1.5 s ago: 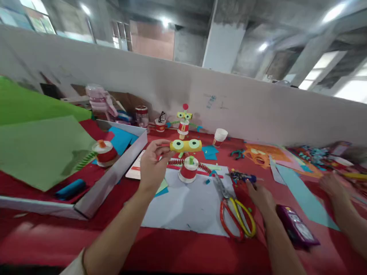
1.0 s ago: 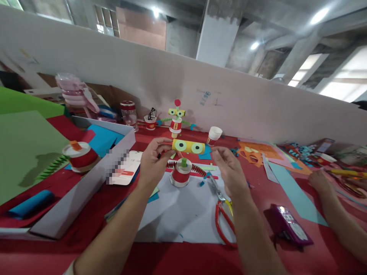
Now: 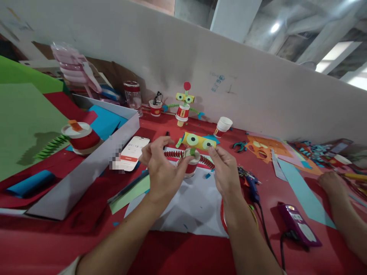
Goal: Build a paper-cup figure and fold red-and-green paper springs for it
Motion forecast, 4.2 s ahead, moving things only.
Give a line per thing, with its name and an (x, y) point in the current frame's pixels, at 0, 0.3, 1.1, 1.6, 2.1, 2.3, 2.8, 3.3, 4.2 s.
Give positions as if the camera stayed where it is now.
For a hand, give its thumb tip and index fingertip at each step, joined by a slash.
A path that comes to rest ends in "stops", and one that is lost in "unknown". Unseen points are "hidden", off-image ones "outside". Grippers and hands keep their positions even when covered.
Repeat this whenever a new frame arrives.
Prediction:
left hand: (189, 154)/(171, 138) (196, 156)/(181, 144) (194, 154)/(184, 150) (192, 158)/(186, 153) (186, 171)/(172, 168) (188, 174)/(174, 168) (191, 176)/(174, 162) (191, 156)/(184, 151) (193, 153)/(189, 155)
right hand: (210, 147)/(207, 153) (209, 147)/(205, 154) (207, 153)/(200, 153) (205, 153)/(198, 155) (206, 152)/(201, 149) (208, 153)/(205, 148) (209, 153)/(207, 150) (204, 152)/(201, 154) (206, 152)/(202, 157)

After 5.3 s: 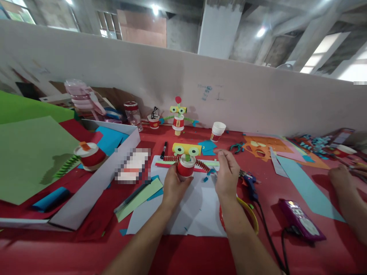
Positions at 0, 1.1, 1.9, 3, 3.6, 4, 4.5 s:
left hand: (191, 176)/(182, 164) (191, 169)/(179, 162) (192, 164)/(183, 155) (191, 164)/(169, 154) (193, 165)/(170, 150) (193, 165)/(173, 151) (186, 174)/(167, 166)
right hand: (221, 152)/(215, 152) (198, 153)/(199, 150) (197, 156)/(194, 158) (199, 156)/(196, 156) (200, 156)/(199, 153) (206, 154)/(202, 151) (215, 152)/(207, 151)

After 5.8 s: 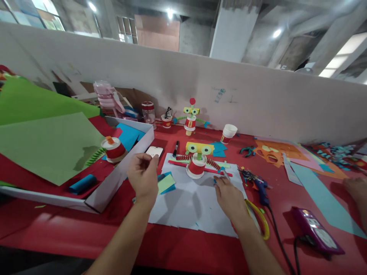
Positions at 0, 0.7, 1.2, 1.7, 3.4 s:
small blue folded paper spring: (215, 182) (206, 189) (205, 186) (205, 183) (202, 188)
right hand: (218, 185)/(214, 178) (212, 196)/(201, 189) unknown

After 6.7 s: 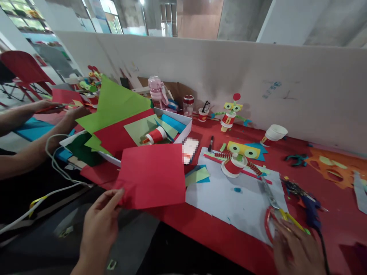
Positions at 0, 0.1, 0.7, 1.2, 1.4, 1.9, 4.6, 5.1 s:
red paper sheet: (153, 176) (152, 184) (179, 253) (209, 248) (211, 244) (213, 246) hidden (212, 199)
left hand: (127, 197)/(121, 196) (130, 198)/(122, 197) (166, 216)/(169, 203) (196, 192)/(201, 190) (198, 188)/(199, 190) (206, 189)/(203, 190) unknown
right hand: (268, 235)/(264, 224) (260, 235)/(256, 223) (210, 269)/(203, 228) (234, 239)/(229, 237) (236, 236)/(233, 237) (239, 238)/(236, 238) unknown

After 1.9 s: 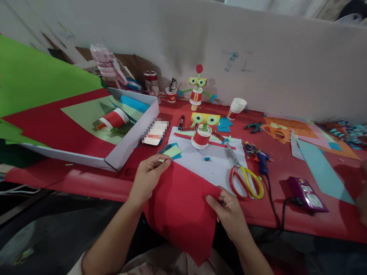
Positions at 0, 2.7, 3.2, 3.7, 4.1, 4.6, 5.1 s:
red paper sheet: (182, 208) hidden (181, 168) (159, 186) (163, 179) (152, 165) (177, 182)

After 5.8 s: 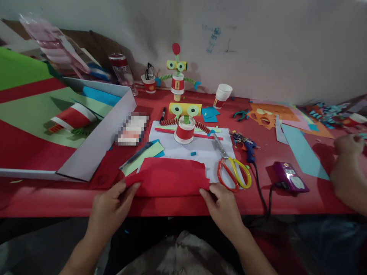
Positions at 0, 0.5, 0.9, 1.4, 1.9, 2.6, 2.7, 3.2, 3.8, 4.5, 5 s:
red paper sheet: (171, 177) (173, 178) (175, 176) (176, 176) (174, 176) (174, 176) (174, 176) (170, 177) (153, 188) (139, 180) (129, 175)
scissors with red and yellow handles: (229, 165) (229, 165) (229, 165) (229, 165) (229, 165) (229, 165) (229, 165) (229, 165) (229, 165) (234, 163) (201, 218)
left hand: (136, 186)/(130, 199) (144, 173)/(138, 173) (145, 171)/(138, 170) (169, 184)/(180, 171) (179, 190)/(178, 169) (179, 190)/(177, 168) (179, 191)/(173, 169) (178, 219)/(179, 221) (173, 190)/(170, 199) (162, 183)/(158, 185) (153, 176)/(149, 175)
right hand: (202, 188)/(206, 200) (203, 177)/(197, 173) (204, 178)/(197, 172) (202, 180)/(195, 172) (188, 194)/(196, 170) (199, 205)/(208, 179) (199, 193)/(208, 169) (198, 178)/(197, 165) (188, 194)/(195, 171) (239, 173)/(236, 159) (200, 232)/(185, 222)

